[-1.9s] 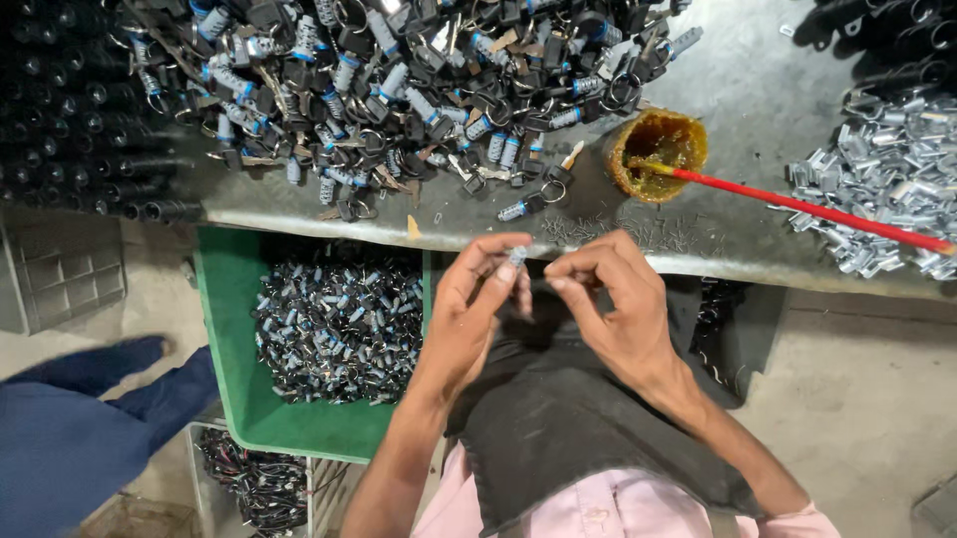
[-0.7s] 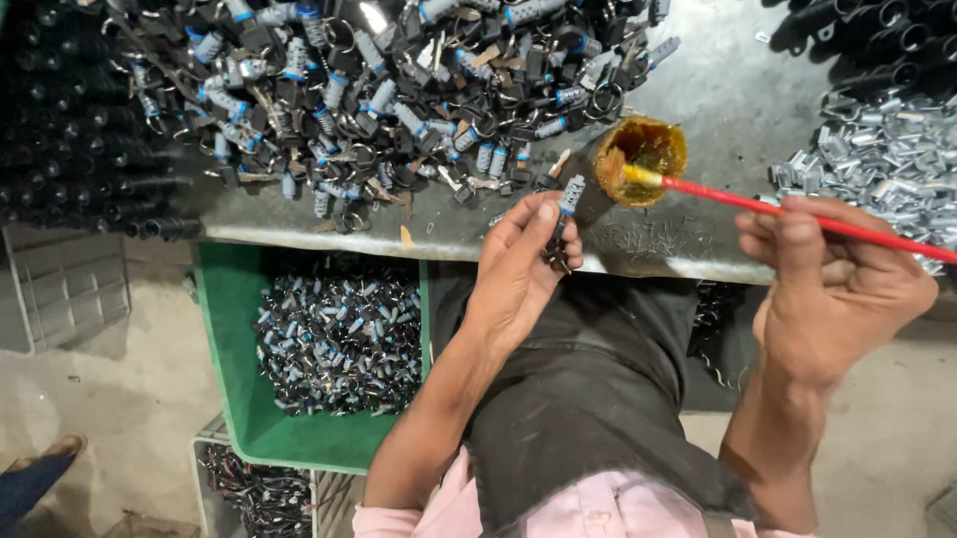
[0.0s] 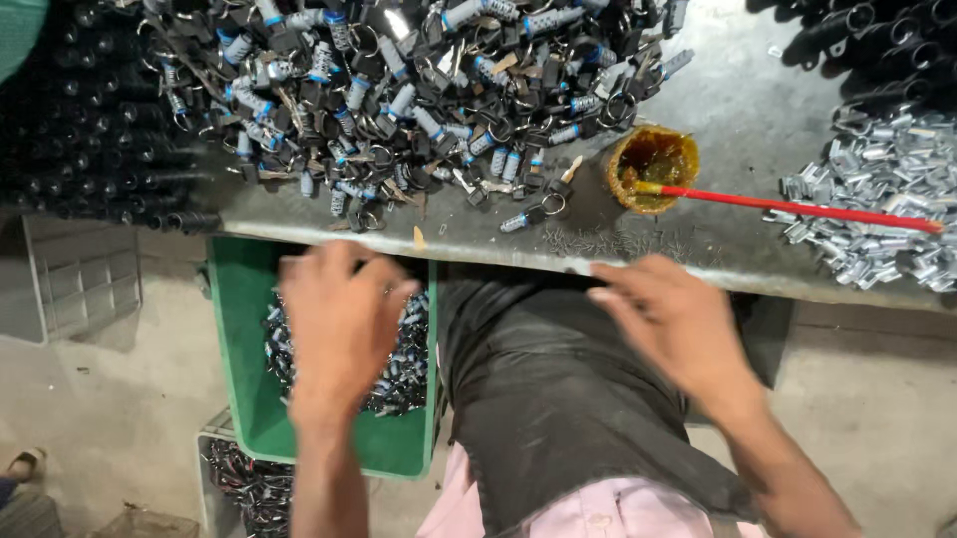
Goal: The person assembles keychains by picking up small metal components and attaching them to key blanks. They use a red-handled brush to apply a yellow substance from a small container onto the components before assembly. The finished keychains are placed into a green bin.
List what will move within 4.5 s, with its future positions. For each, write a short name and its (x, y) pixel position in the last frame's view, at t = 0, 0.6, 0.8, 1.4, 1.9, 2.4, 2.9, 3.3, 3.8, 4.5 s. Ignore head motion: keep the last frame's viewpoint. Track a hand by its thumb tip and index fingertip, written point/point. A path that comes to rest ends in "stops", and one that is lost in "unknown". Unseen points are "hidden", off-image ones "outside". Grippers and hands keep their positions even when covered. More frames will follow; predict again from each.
red-handled brush: (787, 208) (787, 208) (787, 208) (787, 208) (787, 208) (789, 216) (785, 235) (786, 195) stops
grey lock cylinder with keys: (517, 223) (452, 227) (400, 236) (538, 282) (550, 304) (570, 246) (584, 211) hidden hidden hidden
left hand: (419, 288)/(403, 279) (462, 235)/(445, 217) (401, 240)/(414, 229) (528, 295)/(542, 275) (532, 304)/(556, 287) (550, 257)/(556, 244) (562, 218)/(579, 213) (436, 299)/(425, 288) (495, 194)/(479, 182) (401, 138)/(398, 133)
right hand: (598, 293)/(596, 261) (508, 275)/(497, 241) (504, 273)/(494, 244) (553, 295)/(564, 283) (567, 319)/(589, 276) (750, 184)/(760, 180) (790, 232)/(788, 231) (696, 231)/(695, 216) (587, 256)/(593, 224) (503, 282)/(503, 268)

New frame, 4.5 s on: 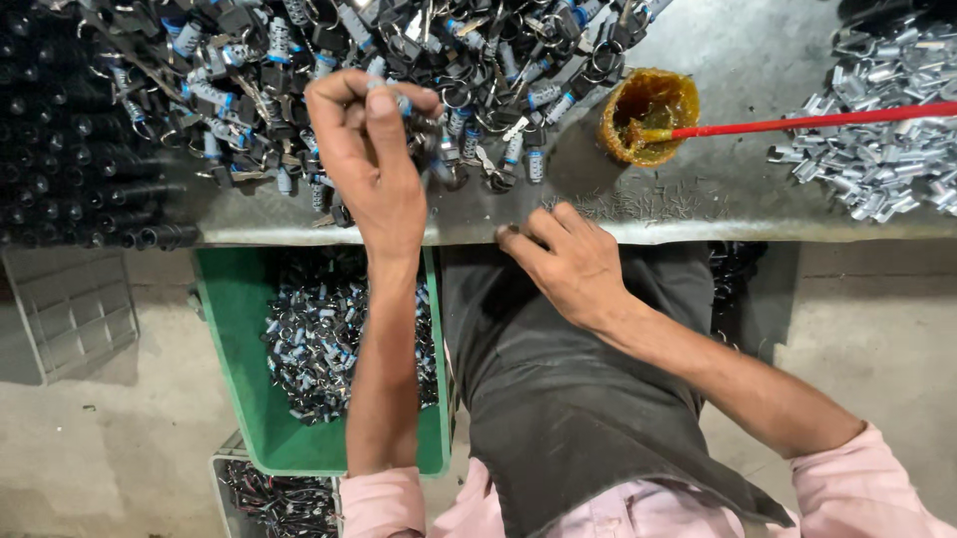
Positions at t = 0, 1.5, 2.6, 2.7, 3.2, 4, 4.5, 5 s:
red-handled brush: (796, 123) (796, 123) outside outside (827, 158) (779, 145) stops
grey lock cylinder with keys: (380, 78) (530, 247) (588, 227) (577, 247) (591, 179) hidden hidden hidden
grey lock cylinder with keys: hidden hidden hidden hidden hidden hidden (417, 289) (474, 266)
left hand: (382, 94)/(379, 90) (518, 253)/(529, 236) (576, 245)/(577, 225) (566, 259)/(565, 242) (566, 196)/(580, 190) (511, 182)/(479, 176) (392, 262)/(436, 287) (487, 268)/(500, 273)
right hand: (506, 248)/(505, 234) (547, 265)/(560, 250) (669, 31)/outside (656, 18)/outside (874, 132)/(871, 124) (590, 272)/(589, 240) (562, 255)/(551, 218) (561, 259)/(537, 236)

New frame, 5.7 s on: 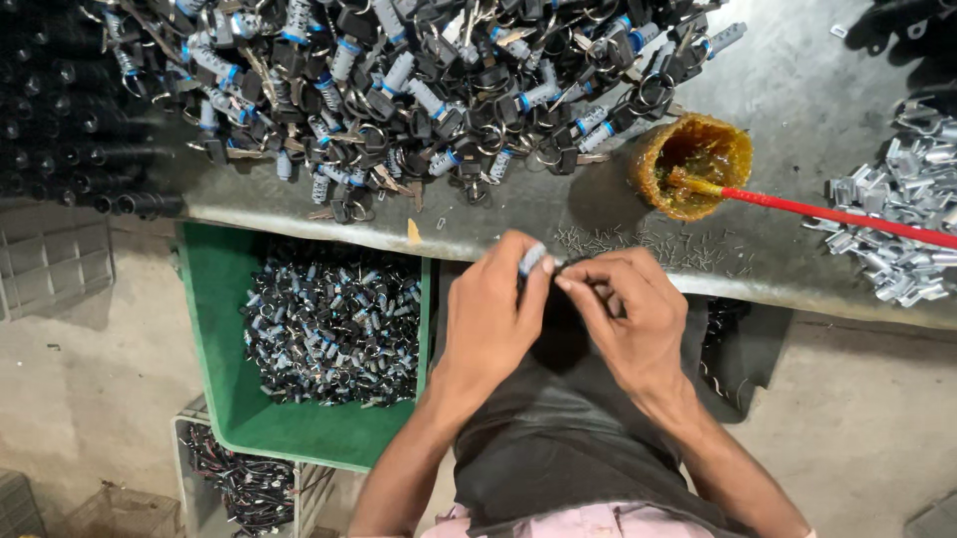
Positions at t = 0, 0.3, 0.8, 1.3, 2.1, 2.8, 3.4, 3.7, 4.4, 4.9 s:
red-handled brush: (815, 212) (815, 212) (815, 212) (815, 212) (841, 248) (835, 236) stops
grey lock cylinder with keys: (531, 260) (518, 292) (529, 259) (566, 295) (628, 200) hidden hidden hidden hidden hidden
grey lock cylinder with keys: (498, 166) (498, 166) (498, 166) (498, 166) (498, 166) (498, 166) (499, 162) (506, 228) (522, 257) (561, 293)
grey lock cylinder with keys: hidden hidden hidden hidden hidden hidden hidden hidden (581, 340) (622, 353)
left hand: (544, 262)/(536, 260) (546, 297)/(544, 293) (543, 264)/(544, 243) (555, 308)/(572, 292) (596, 220)/(614, 213) (454, 281)/(439, 265) (499, 176)/(479, 155) (492, 232)/(517, 216) (531, 273)/(534, 231) (595, 344)/(586, 316)
right hand: (568, 288)/(576, 277) (561, 307)/(572, 295) (581, 298)/(594, 288) (582, 311)/(595, 300) (878, 240)/(885, 229) (556, 302)/(551, 259) (582, 303)/(584, 291) (601, 305)/(618, 297) (598, 318)/(620, 311) (625, 332)/(632, 317)

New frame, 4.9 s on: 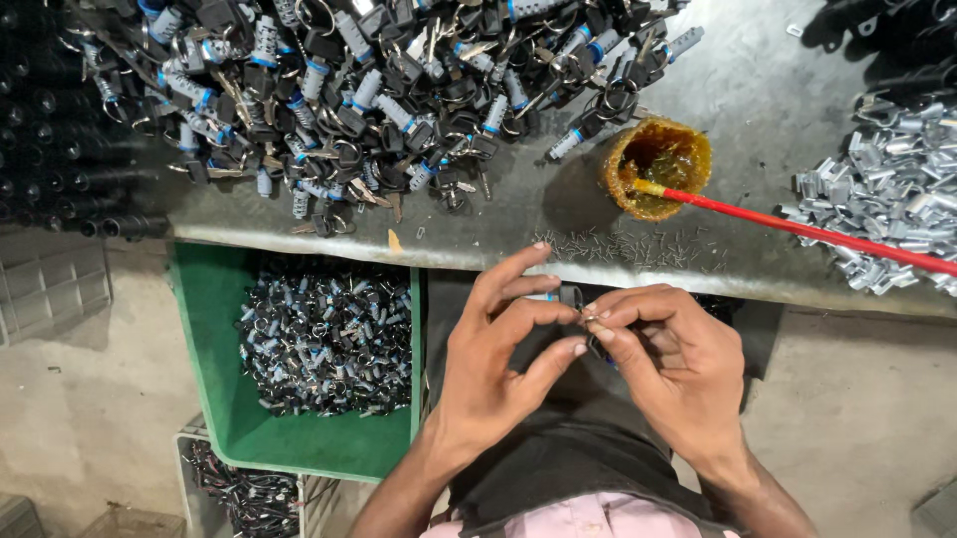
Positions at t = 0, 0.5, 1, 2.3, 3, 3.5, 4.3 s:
grey lock cylinder with keys: (604, 353) (625, 378) (581, 313) hidden (586, 380) hidden hidden
left hand: (577, 345)/(567, 317) (579, 354)/(571, 344) (554, 335)/(562, 337) (529, 355)/(527, 362) (529, 342)/(531, 326) (503, 320)/(504, 317) (544, 407)/(552, 382)
right hand: (607, 331)/(612, 316) (618, 334)/(631, 321) (577, 365)/(589, 369) (568, 382)/(564, 375) (581, 330)/(588, 317) (549, 352)/(552, 347) (564, 327)/(565, 315)

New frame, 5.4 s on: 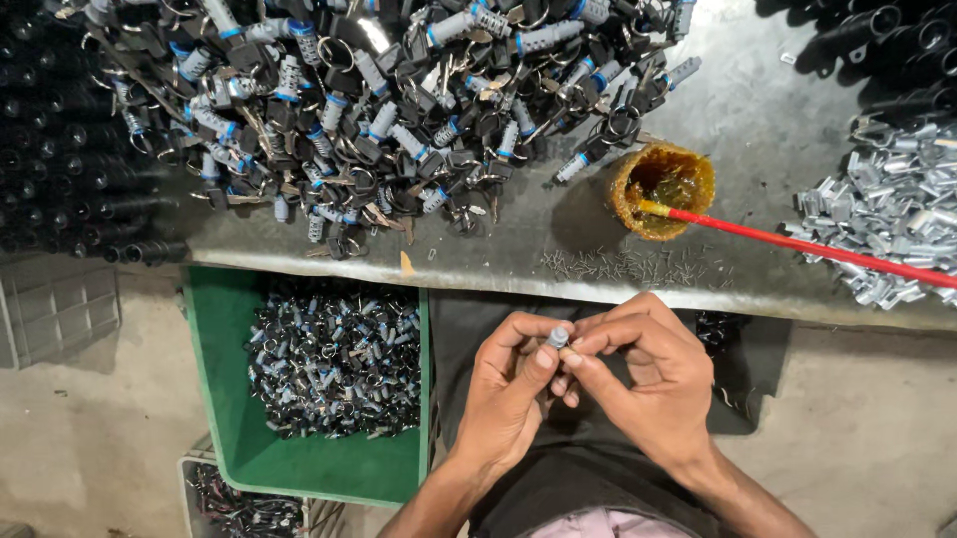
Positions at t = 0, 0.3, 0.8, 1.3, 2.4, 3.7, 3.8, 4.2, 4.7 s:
red-handled brush: (799, 245) (799, 245) (809, 240) (827, 274) (793, 233) stops
grey lock cylinder with keys: (558, 338) (564, 338) (573, 289) (594, 237) hidden hidden hidden hidden hidden
grey lock cylinder with keys: (434, 200) (434, 200) (434, 200) (434, 200) (421, 205) (490, 278) (502, 280) (536, 325) hidden
grey lock cylinder with keys: hidden hidden hidden hidden hidden hidden hidden (598, 346) (610, 387)
left hand: (549, 350)/(560, 334) (553, 347)/(568, 332) (550, 306)/(556, 290) (566, 252)/(585, 246) (426, 226)/(405, 205) (467, 275)/(513, 241) (482, 273)/(518, 236) (567, 349)/(560, 309) (559, 358)/(548, 336)
right hand: (576, 357)/(584, 343) (584, 359)/(594, 343) (748, 267)/(800, 221) (838, 264)/(839, 259) (492, 297)/(490, 277) (555, 353)/(568, 348) (567, 345)/(579, 338) (607, 333)/(619, 318) (604, 333)/(606, 325)

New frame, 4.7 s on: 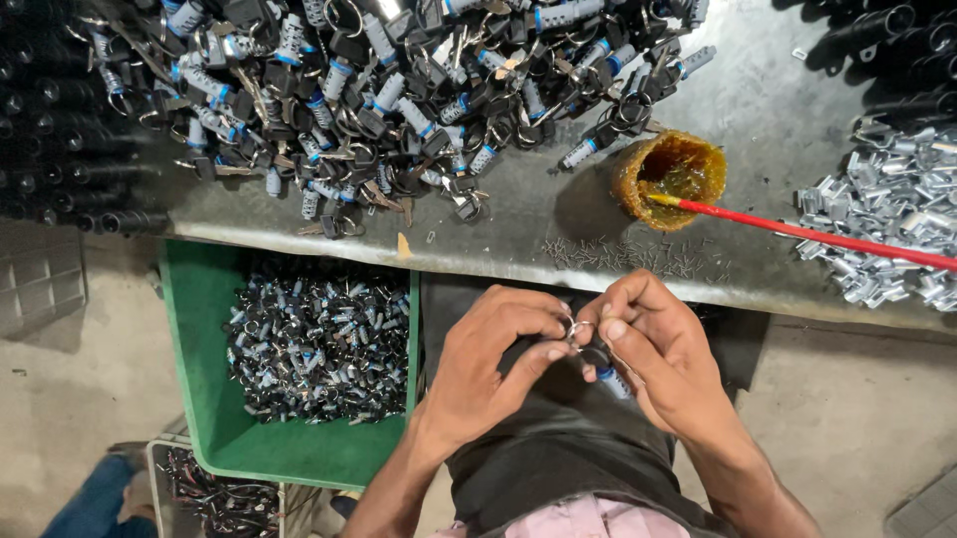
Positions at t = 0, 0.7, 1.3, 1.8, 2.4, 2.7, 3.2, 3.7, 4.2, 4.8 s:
grey lock cylinder with keys: (613, 381) hidden hidden hidden (604, 358) (615, 353) (599, 357) (584, 360) (570, 363) (545, 372)
left hand: (563, 350)/(553, 328) (543, 332)/(552, 328) (553, 341)/(554, 327) (554, 351)/(550, 342) (532, 325)/(529, 324) (542, 344)/(543, 330) (533, 325)/(529, 324) (526, 320)/(523, 313) (494, 314)/(525, 277) (548, 376)/(564, 360)
right hand: (608, 327)/(610, 319) (568, 368)/(575, 375) (591, 355)/(597, 349) (585, 352)/(598, 345) (564, 346)/(574, 336) (569, 329)/(578, 321) (569, 336)/(578, 328) (568, 329)/(575, 318) (575, 313)/(571, 309) (586, 347)/(594, 338)

